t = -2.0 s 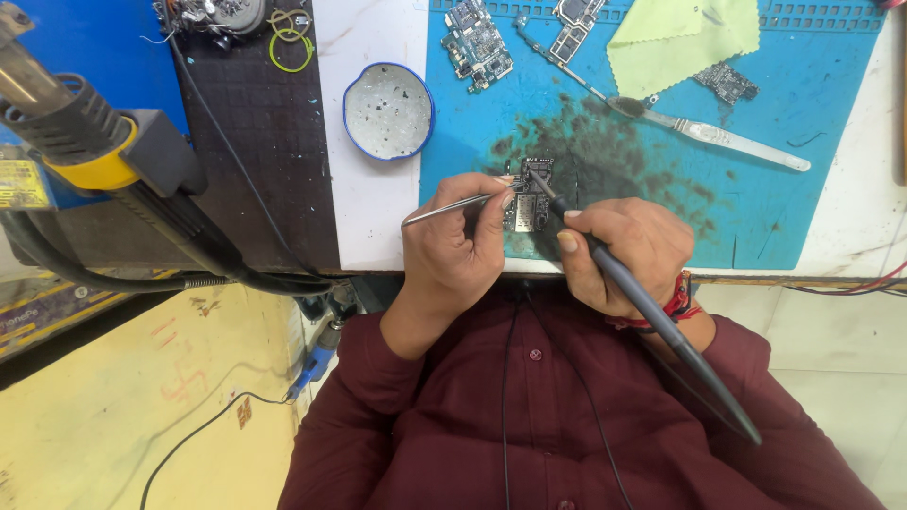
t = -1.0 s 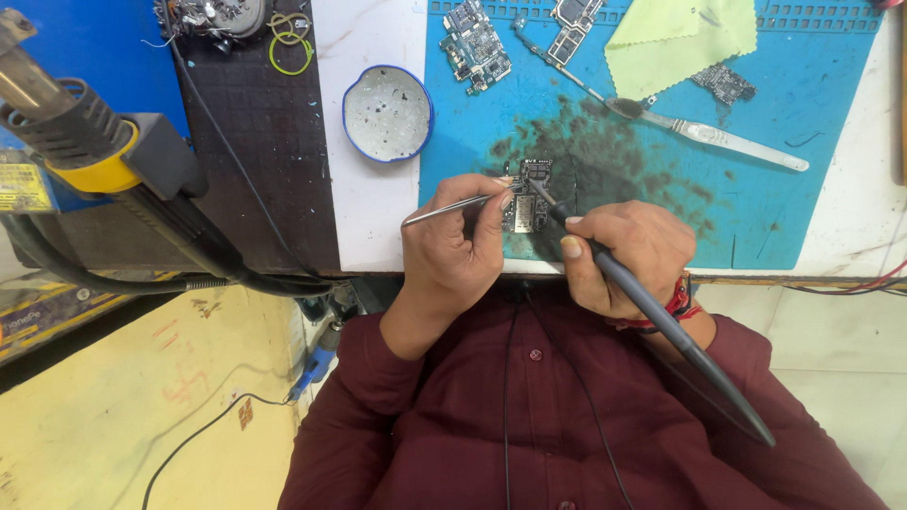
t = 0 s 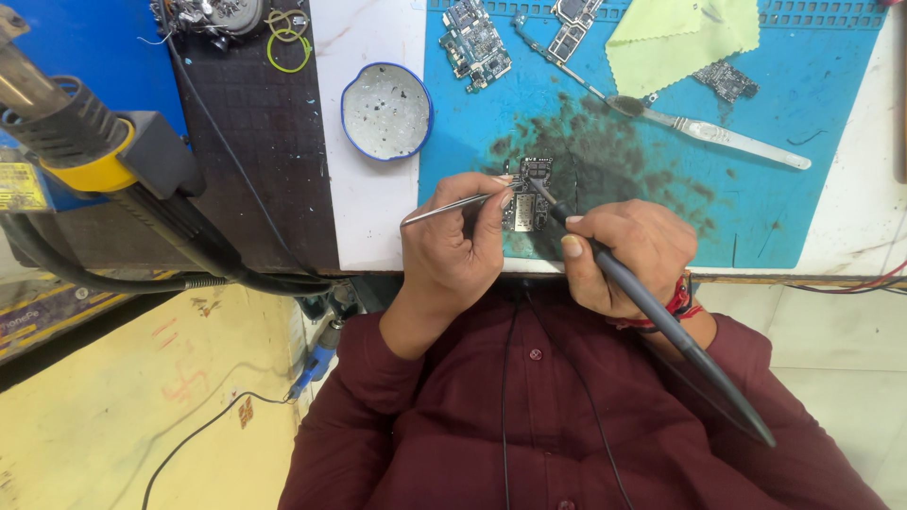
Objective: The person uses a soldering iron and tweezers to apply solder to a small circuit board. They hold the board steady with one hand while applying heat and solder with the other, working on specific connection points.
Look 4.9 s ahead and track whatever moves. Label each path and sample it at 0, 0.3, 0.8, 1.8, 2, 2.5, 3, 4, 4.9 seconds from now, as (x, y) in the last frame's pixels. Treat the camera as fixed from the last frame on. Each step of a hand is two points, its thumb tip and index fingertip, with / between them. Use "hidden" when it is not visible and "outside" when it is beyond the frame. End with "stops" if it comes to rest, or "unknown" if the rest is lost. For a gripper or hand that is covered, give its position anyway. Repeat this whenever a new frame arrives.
dark grey soldering iron: (639, 295) (638, 293) (589, 232) (658, 292) (653, 290) stops
right hand: (567, 227)/(581, 223) (566, 227)/(582, 220) (556, 220)/(564, 189) (586, 236)/(600, 228) (580, 234)/(594, 229) stops

